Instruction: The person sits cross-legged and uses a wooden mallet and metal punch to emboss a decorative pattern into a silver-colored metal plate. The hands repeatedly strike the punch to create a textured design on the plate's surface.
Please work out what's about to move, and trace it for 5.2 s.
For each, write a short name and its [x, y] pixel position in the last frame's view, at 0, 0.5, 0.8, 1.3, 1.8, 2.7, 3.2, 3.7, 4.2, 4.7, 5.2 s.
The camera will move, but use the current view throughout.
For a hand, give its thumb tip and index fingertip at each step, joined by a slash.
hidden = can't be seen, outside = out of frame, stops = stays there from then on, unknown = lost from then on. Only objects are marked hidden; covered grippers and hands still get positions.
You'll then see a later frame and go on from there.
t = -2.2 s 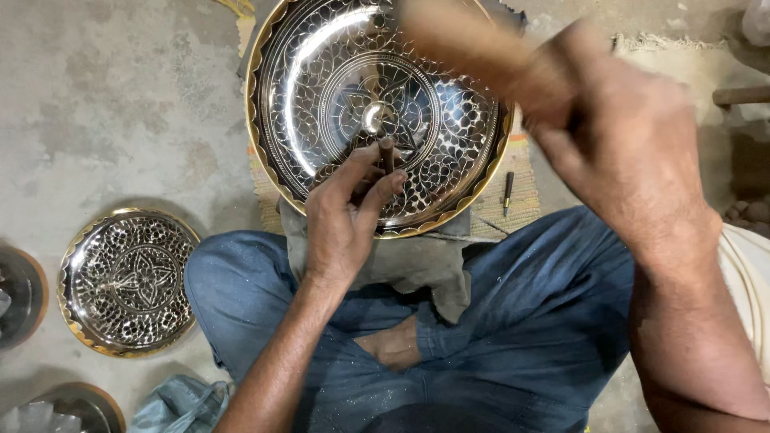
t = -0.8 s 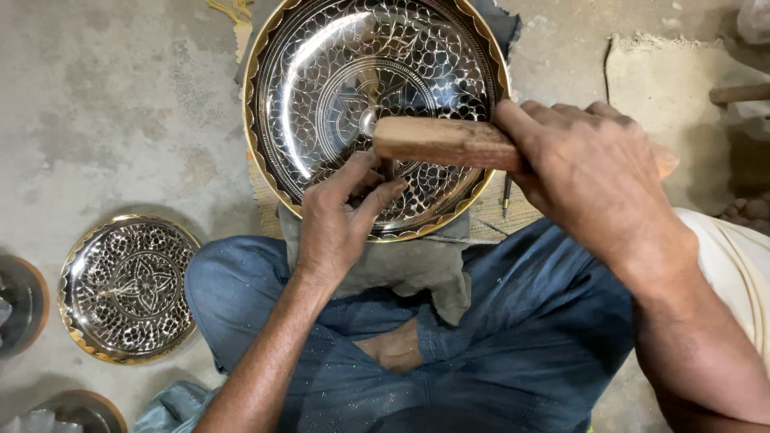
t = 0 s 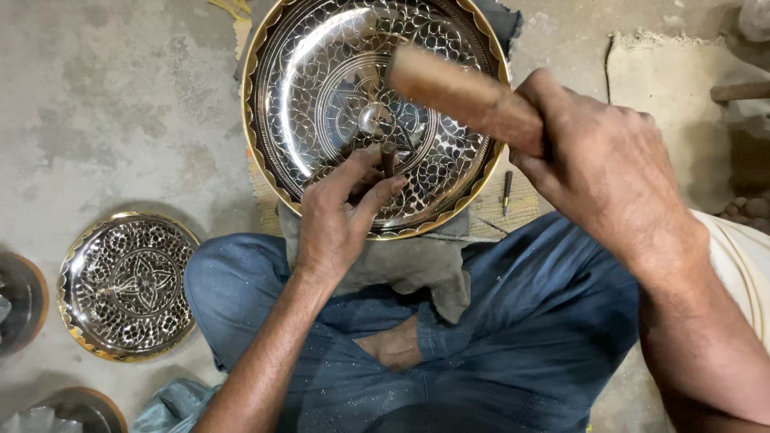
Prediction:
wooden mallet stick: [511, 117] [515, 112] [518, 152] [507, 136] [512, 151] [519, 149] [522, 152] [516, 157] [514, 169] stops
right hand: [520, 151]/[534, 117] [511, 150]/[534, 111] [520, 160]/[530, 131] [516, 157]/[530, 121] [521, 165]/[525, 135] [525, 169]/[534, 149] [526, 166]/[536, 139] [516, 167]/[530, 151] [519, 178]/[524, 153] [513, 180]/[517, 154] [517, 185]/[518, 166]

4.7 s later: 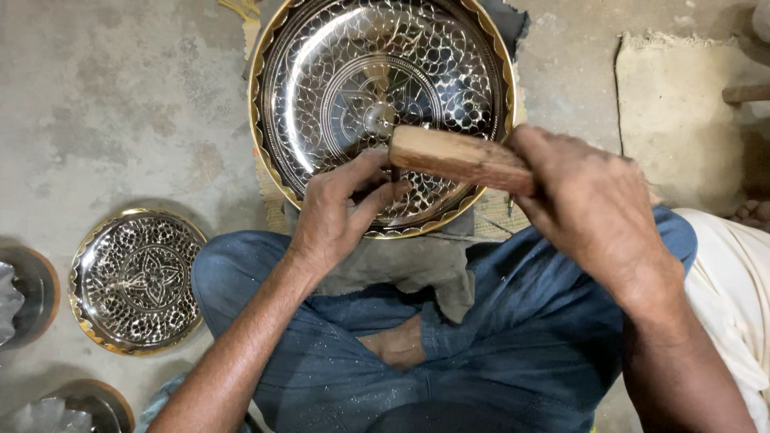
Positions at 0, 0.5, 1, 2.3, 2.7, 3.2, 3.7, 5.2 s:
wooden mallet stick: [515, 170] [515, 172] [520, 164] [513, 184] [518, 161] [573, 115] [518, 169] [535, 144]
right hand: [518, 181]/[522, 154] [522, 186]/[523, 166] [528, 182]/[529, 167] [522, 207]/[527, 183] [518, 198]/[534, 167] [517, 153]/[533, 136] [523, 181]/[539, 165] [513, 182]/[539, 160]

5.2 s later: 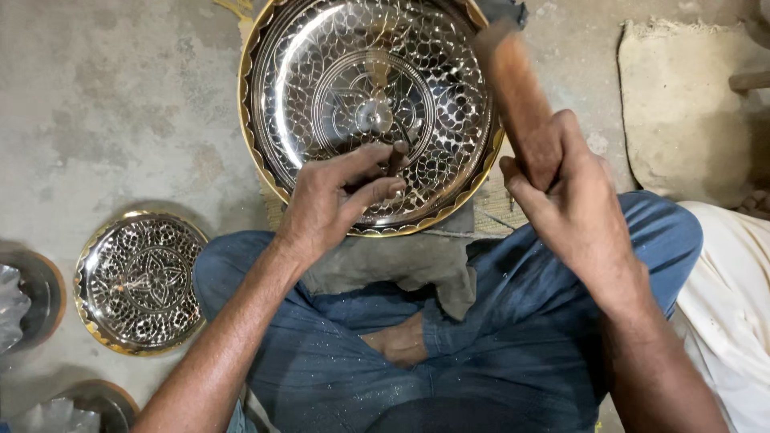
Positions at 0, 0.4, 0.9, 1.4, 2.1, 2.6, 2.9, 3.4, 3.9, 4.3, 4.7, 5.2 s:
wooden mallet stick: [534, 138] [522, 165] [529, 155] [515, 172] [515, 170] [514, 163] [517, 163] [640, 100] [565, 126] [554, 125] [543, 138] [519, 163]
left hand: [392, 191]/[390, 154] [393, 188]/[393, 148] [390, 189]/[390, 152] [388, 194]/[395, 154] [406, 184]/[406, 150] stops
right hand: [513, 177]/[539, 155] [525, 189]/[538, 151] [523, 176]/[537, 139] [514, 201]/[530, 165] [518, 201]/[522, 150] [527, 178]/[537, 150] [521, 175]/[535, 150] [540, 140]/[558, 127] [539, 143]/[567, 124] [531, 160]/[558, 133] [532, 168]/[552, 135] [531, 183]/[539, 152]

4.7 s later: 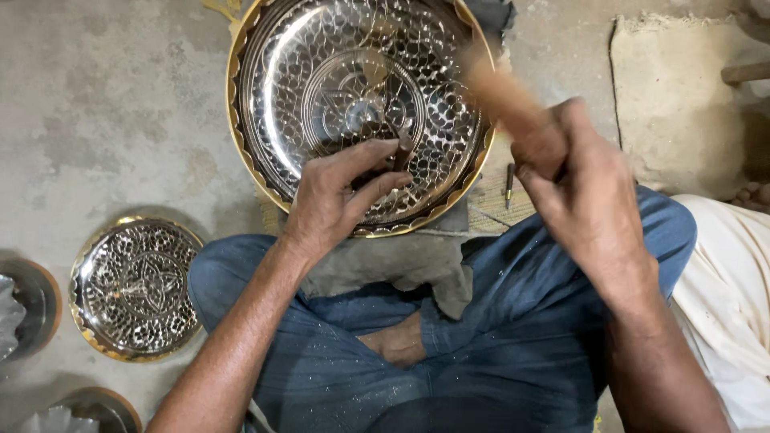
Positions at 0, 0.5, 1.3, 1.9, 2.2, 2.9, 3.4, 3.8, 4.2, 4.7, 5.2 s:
wooden mallet stick: [535, 135] [513, 161] [515, 161] [515, 162] [533, 143] [507, 162] [528, 141] [544, 130] [586, 93] [533, 135] [514, 144]
dark metal punch: [401, 156] [399, 160] [401, 155] [400, 157] [400, 157] [386, 150] [391, 150] stops
right hand: [525, 166]/[545, 132] [525, 180]/[532, 149] [518, 183]/[528, 154] [527, 182]/[538, 151] [511, 171]/[539, 155] [513, 186]/[512, 137] [533, 166]/[541, 128] [534, 139]/[555, 109] [525, 137]/[559, 105] [528, 139]/[543, 115] [511, 161]/[528, 130]

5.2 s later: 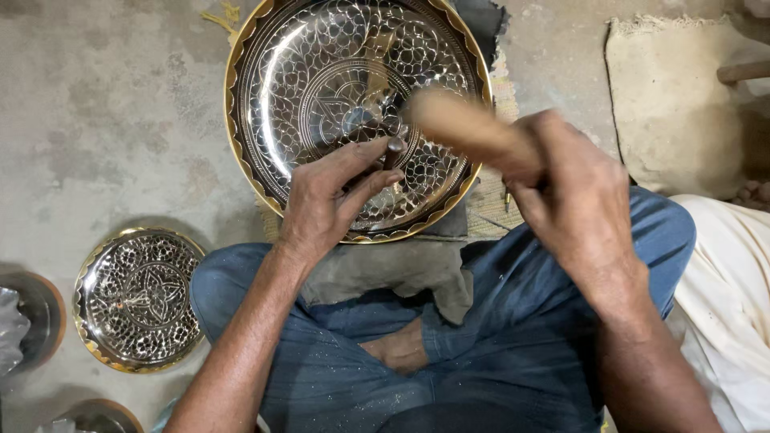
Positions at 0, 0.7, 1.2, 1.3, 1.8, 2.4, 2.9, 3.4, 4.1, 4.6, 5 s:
wooden mallet stick: [511, 148] [493, 166] [507, 150] [596, 91] [532, 133] [501, 157] [495, 167] [494, 183] [500, 155] [502, 116] [501, 110]
dark metal punch: [392, 154] [386, 172] [391, 153] [391, 153] [387, 152] [387, 154] [386, 158] [388, 172] [368, 156] [365, 150] [364, 150]
left hand: [392, 182]/[388, 145] [388, 177]/[387, 141] [390, 182]/[386, 145] [391, 179]/[387, 143] [384, 178]/[381, 142] [385, 180]/[385, 144] [385, 183]/[383, 145] [391, 189]/[392, 151] [379, 179]/[372, 147] stops
right hand: [509, 165]/[525, 134] [512, 176]/[515, 154] [513, 163]/[526, 131] [518, 135]/[549, 116] [499, 160]/[528, 133] [509, 181]/[520, 152] [501, 188]/[519, 160] [504, 204]/[510, 170] [506, 181]/[504, 126] [491, 145]/[510, 111] [505, 133]/[512, 107]

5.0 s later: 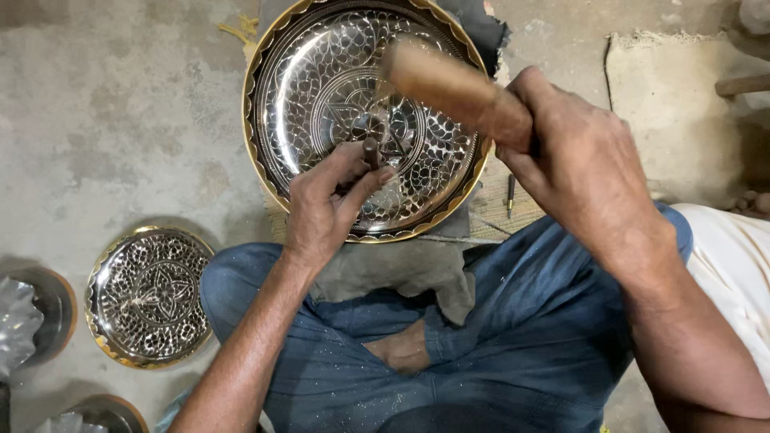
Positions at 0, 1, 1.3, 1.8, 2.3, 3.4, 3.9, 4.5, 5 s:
wooden mallet stick: [503, 118] [492, 130] [492, 148] [533, 86] [501, 121] [484, 150] [485, 148] [485, 124] [483, 133]
right hand: [507, 140]/[514, 115] [484, 150]/[501, 115] [502, 155]/[501, 124] [491, 131]/[535, 83] [497, 154]/[514, 114] [491, 156]/[499, 137] [491, 159]/[490, 120] [483, 146]/[492, 109] [489, 156]/[490, 124]

